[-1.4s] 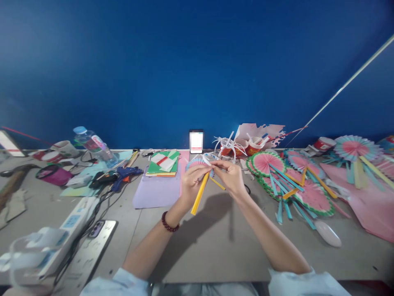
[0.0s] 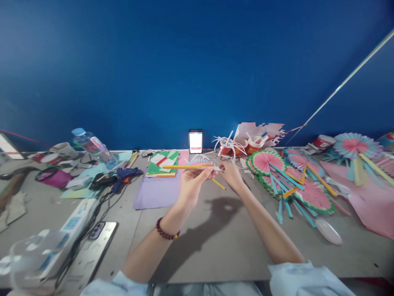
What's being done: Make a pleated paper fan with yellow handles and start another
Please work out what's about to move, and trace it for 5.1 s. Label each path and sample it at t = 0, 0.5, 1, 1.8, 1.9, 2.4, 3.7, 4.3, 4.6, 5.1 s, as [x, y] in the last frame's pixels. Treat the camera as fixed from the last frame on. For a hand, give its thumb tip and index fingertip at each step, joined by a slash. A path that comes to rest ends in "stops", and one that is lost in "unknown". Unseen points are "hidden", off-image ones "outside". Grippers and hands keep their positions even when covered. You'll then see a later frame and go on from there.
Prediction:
yellow paper handle strip: [188, 168] [183, 171] [191, 166] [192, 166] [192, 167] [202, 175] [204, 173] [197, 164] stops
white tape backing strip: hidden hidden hidden hidden hidden [211, 156] [216, 156] [238, 148] [234, 155] hidden
left hand: [212, 168]/[212, 166] [207, 165]/[209, 166] [205, 163]/[206, 169] [202, 163]/[202, 166] [203, 163]/[204, 166] [210, 172]/[214, 165] [211, 171]/[216, 167] [199, 163]/[203, 168] stops
right hand: [223, 172]/[218, 168] [213, 164]/[210, 168] [215, 162]/[215, 165] [217, 165]/[212, 163] [215, 166]/[209, 163] [215, 166]/[208, 163] [219, 166]/[213, 165] [240, 150]/[239, 150] [234, 162]/[232, 164] [223, 159]/[218, 156]

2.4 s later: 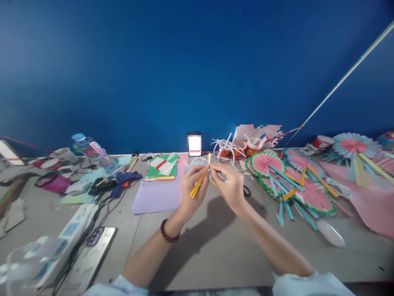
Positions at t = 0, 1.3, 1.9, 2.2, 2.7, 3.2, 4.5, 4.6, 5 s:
yellow paper handle strip: [201, 178] [203, 176] [196, 167] [195, 166] [197, 166] [195, 166] [205, 167] [206, 167] [224, 165]
white tape backing strip: [210, 159] [214, 159] [237, 151] [233, 157] hidden hidden hidden hidden hidden
left hand: [209, 175]/[213, 168] [209, 174]/[215, 170] [197, 166]/[202, 171] [197, 166]/[201, 171] [199, 166]/[203, 171] [197, 165]/[201, 169] [204, 168]/[208, 168] [206, 170]/[210, 169] [206, 179]/[209, 177]
right hand: [214, 169]/[207, 166] [217, 169]/[212, 168] [239, 153]/[238, 153] [234, 165]/[231, 166] [222, 161]/[217, 158] [221, 161]/[216, 155] [214, 164]/[211, 160] [214, 165]/[211, 161] [233, 153]/[228, 152]

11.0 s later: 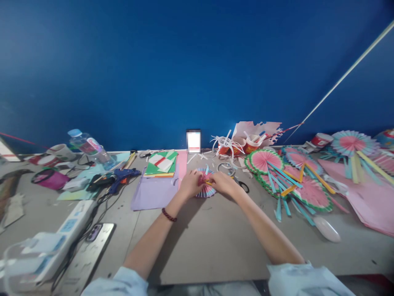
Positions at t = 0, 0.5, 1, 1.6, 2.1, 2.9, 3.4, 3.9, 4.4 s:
yellow paper handle strip: [210, 183] [210, 182] [217, 180] [226, 178] [226, 178] [213, 154] [216, 154] [217, 150] [218, 149]
pink and blue pleated paper fan: [204, 182] [204, 182] [204, 182] [204, 182] [204, 182] [200, 169] stops
left hand: [205, 184]/[203, 180] [205, 184]/[203, 180] [206, 184]/[202, 180] [205, 184]/[203, 180] [205, 184]/[202, 180] [201, 170]/[197, 169] [201, 171]/[199, 167] [200, 169]/[197, 167] [199, 168]/[197, 165]

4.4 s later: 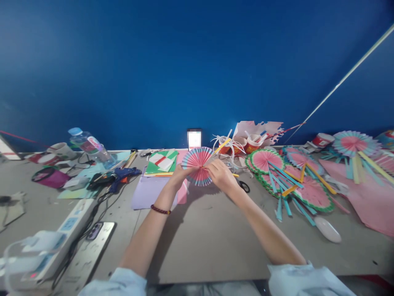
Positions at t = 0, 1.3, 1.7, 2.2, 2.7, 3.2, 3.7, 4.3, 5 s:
yellow paper handle strip: [219, 149] [214, 147] [212, 145] [209, 145] [209, 149] [213, 168] stops
pink and blue pleated paper fan: [200, 166] [196, 165] [196, 164] [193, 164] [194, 165] [207, 180] [208, 180] [200, 178] [198, 178]
white tape backing strip: hidden hidden hidden hidden hidden [213, 157] [216, 161] [228, 141] [219, 141]
right hand: [208, 168]/[204, 171] [210, 165]/[205, 166] [211, 164]/[207, 167] [211, 165]/[206, 163] [212, 165]/[208, 166] [215, 160]/[214, 154] [216, 160]/[215, 154] [233, 145]/[229, 144] [223, 145]/[221, 140]

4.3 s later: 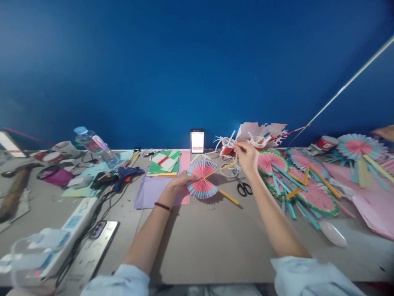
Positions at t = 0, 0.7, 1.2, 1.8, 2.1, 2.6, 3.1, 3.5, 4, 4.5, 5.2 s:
yellow paper handle strip: [222, 169] [219, 169] [213, 171] [221, 184] [221, 182] [219, 171] [217, 176] stops
pink and blue pleated paper fan: [203, 178] [201, 179] [201, 179] [202, 177] [203, 173] [201, 160] [203, 163] [204, 164] [205, 164] [207, 166] [209, 168]
white tape backing strip: [232, 142] [223, 142] hidden hidden hidden hidden hidden hidden hidden hidden hidden
left hand: [201, 177]/[198, 176] [200, 178]/[198, 176] [201, 178]/[198, 176] [201, 176]/[199, 175] [197, 172]/[197, 170] [201, 173]/[204, 164] unknown
right hand: [237, 146]/[233, 145] [227, 146]/[224, 141] [218, 162]/[214, 153] [220, 186]/[215, 179] [221, 183]/[217, 179] [215, 173]/[214, 170] stops

